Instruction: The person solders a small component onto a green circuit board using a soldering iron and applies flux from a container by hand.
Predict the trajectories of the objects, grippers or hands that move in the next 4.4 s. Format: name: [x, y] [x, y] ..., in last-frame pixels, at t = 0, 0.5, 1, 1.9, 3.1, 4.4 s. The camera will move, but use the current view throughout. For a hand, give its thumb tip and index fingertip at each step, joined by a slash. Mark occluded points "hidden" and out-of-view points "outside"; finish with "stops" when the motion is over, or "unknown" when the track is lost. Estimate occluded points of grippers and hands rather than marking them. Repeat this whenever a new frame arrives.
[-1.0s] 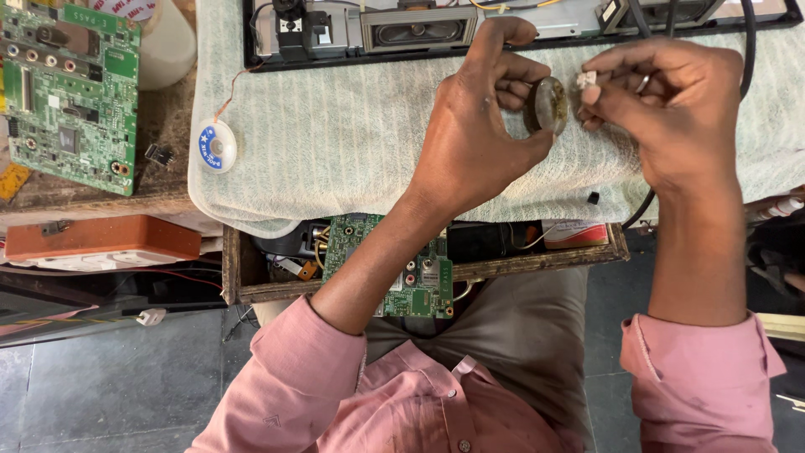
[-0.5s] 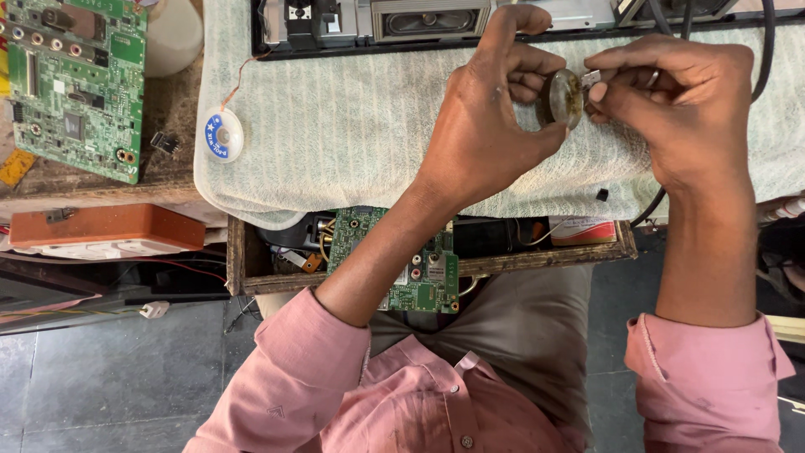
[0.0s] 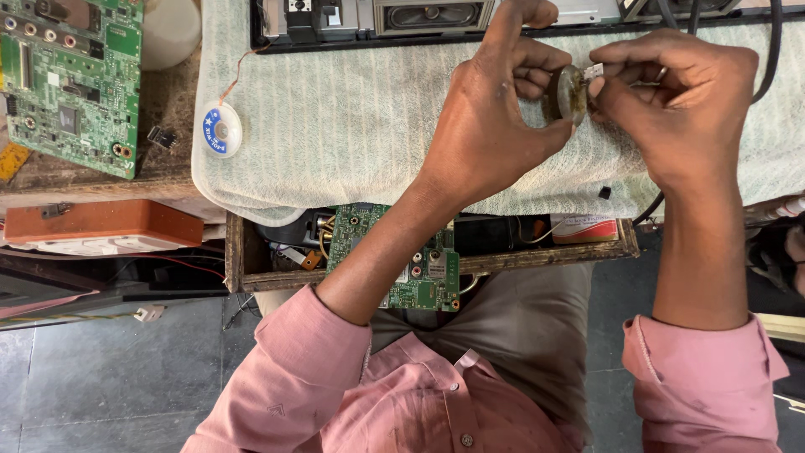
small round flux tin: [567, 94] [564, 95] [563, 94] [554, 85] [542, 104] [542, 104]
small metal connector: [594, 72] [587, 73] [588, 72] [646, 98] [420, 326] [416, 295]
left hand: [576, 120]/[550, 4] [576, 119]/outside [575, 121]/outside [549, 108]/[544, 5] [401, 341]/[398, 321] [355, 291]/[369, 290]
right hand: [600, 71]/[600, 56] [593, 73]/[594, 56] [598, 78]/[595, 65] [643, 113]/[658, 83] [439, 331]/[433, 305] [429, 312]/[412, 284]

